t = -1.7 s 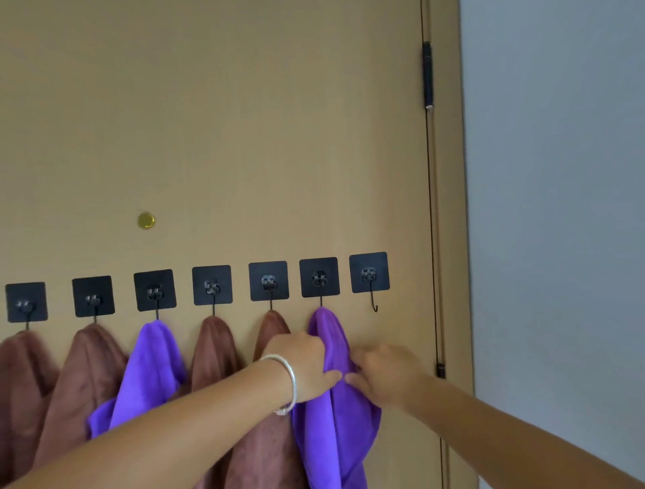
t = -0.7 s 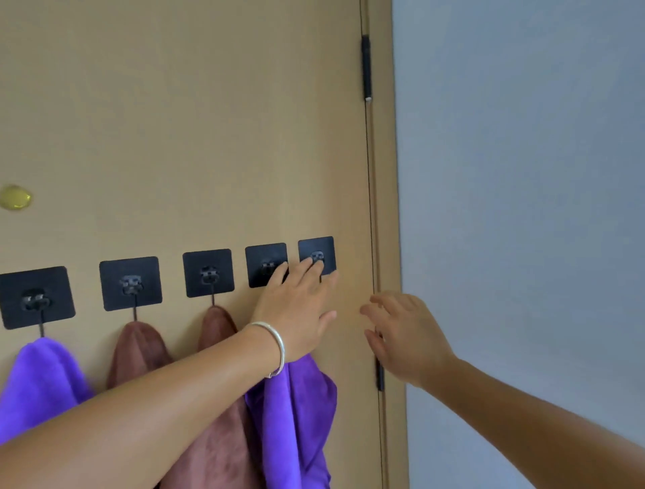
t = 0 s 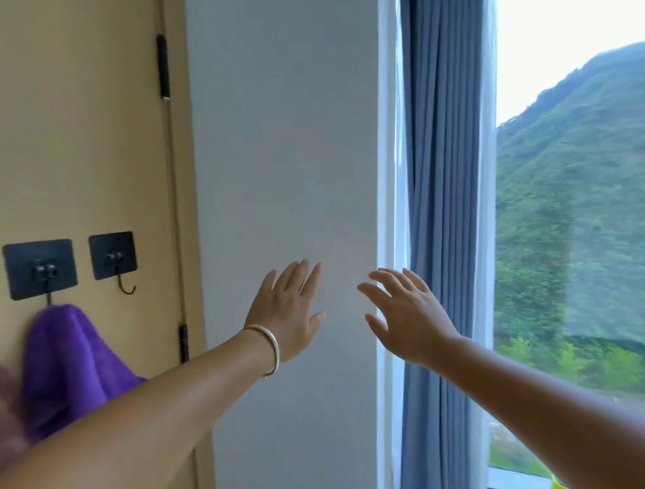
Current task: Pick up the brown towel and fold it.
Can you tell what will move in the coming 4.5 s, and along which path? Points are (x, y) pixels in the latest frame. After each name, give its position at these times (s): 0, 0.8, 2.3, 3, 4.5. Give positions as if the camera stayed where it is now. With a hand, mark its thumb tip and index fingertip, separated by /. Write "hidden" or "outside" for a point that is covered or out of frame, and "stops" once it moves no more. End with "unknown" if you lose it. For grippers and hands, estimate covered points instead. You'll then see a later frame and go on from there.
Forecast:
left hand: (322, 305)/(317, 257) outside unknown
right hand: (367, 317)/(362, 288) outside unknown

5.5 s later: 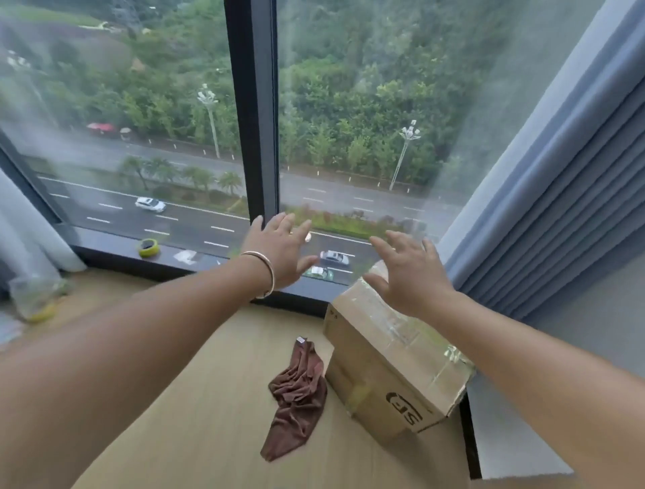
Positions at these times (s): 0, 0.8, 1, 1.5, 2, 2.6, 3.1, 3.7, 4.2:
brown towel: (297, 397) (297, 397) (297, 397) (301, 386) (285, 389) (180, 386) (41, 436) (185, 488) outside
left hand: (317, 253)/(309, 214) (265, 416)/(255, 402) (267, 444)/(258, 432) (272, 467)/(271, 457) (243, 454)/(240, 455) (83, 436)/(80, 441) outside outside outside
right hand: (364, 270)/(372, 233) (299, 400)/(298, 383) (302, 419)/(300, 404) (300, 415)/(291, 405) (288, 399)/(289, 397) (171, 370)/(176, 354) (83, 380)/(92, 380) (247, 437)/(240, 439) (296, 453)/(296, 453)

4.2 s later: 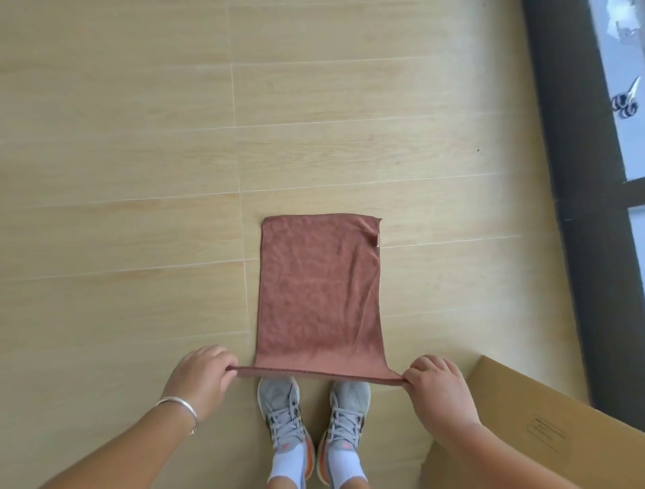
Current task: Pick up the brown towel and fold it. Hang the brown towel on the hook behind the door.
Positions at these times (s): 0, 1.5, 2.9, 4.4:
brown towel: (319, 300) (320, 255) (319, 229) hidden
left hand: (232, 377)/(232, 376) (297, 261)/(301, 236) (261, 264)/(268, 247) unknown
right hand: (406, 393)/(405, 392) (342, 243)/(344, 220) (371, 269)/(367, 255) unknown

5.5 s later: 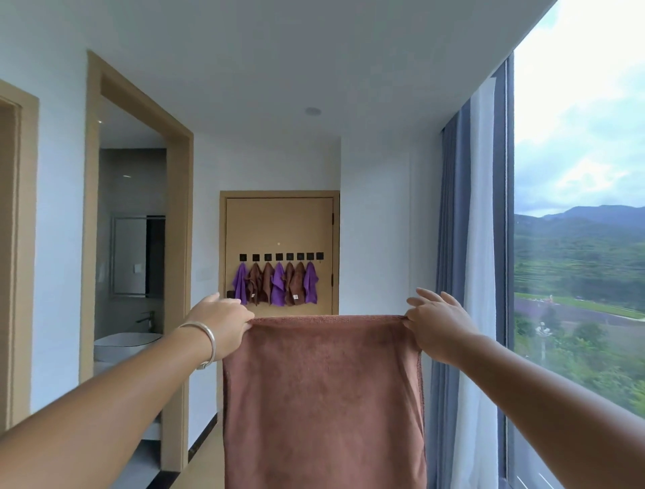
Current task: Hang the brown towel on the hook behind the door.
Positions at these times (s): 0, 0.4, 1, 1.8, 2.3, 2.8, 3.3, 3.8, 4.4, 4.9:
brown towel: (322, 403) (305, 404) (301, 355) (287, 315) (287, 308) (299, 296) (301, 293) (307, 281) (317, 279) (318, 279)
left hand: (247, 318)/(246, 332) (238, 320)/(236, 333) (255, 301)/(254, 309) (257, 279)/(256, 285) (262, 281)/(262, 286) (278, 272)/(278, 276) (284, 272)/(284, 273) (292, 266)/(296, 265) (305, 261)/(313, 258) (311, 262)/(313, 263)
right hand: (407, 318)/(398, 312) (378, 322)/(374, 319) (351, 302)/(349, 301) (327, 284)/(322, 282) (318, 281)/(316, 282) (323, 272)/(324, 274) (324, 272)/(324, 274) (327, 262)/(326, 264) stops

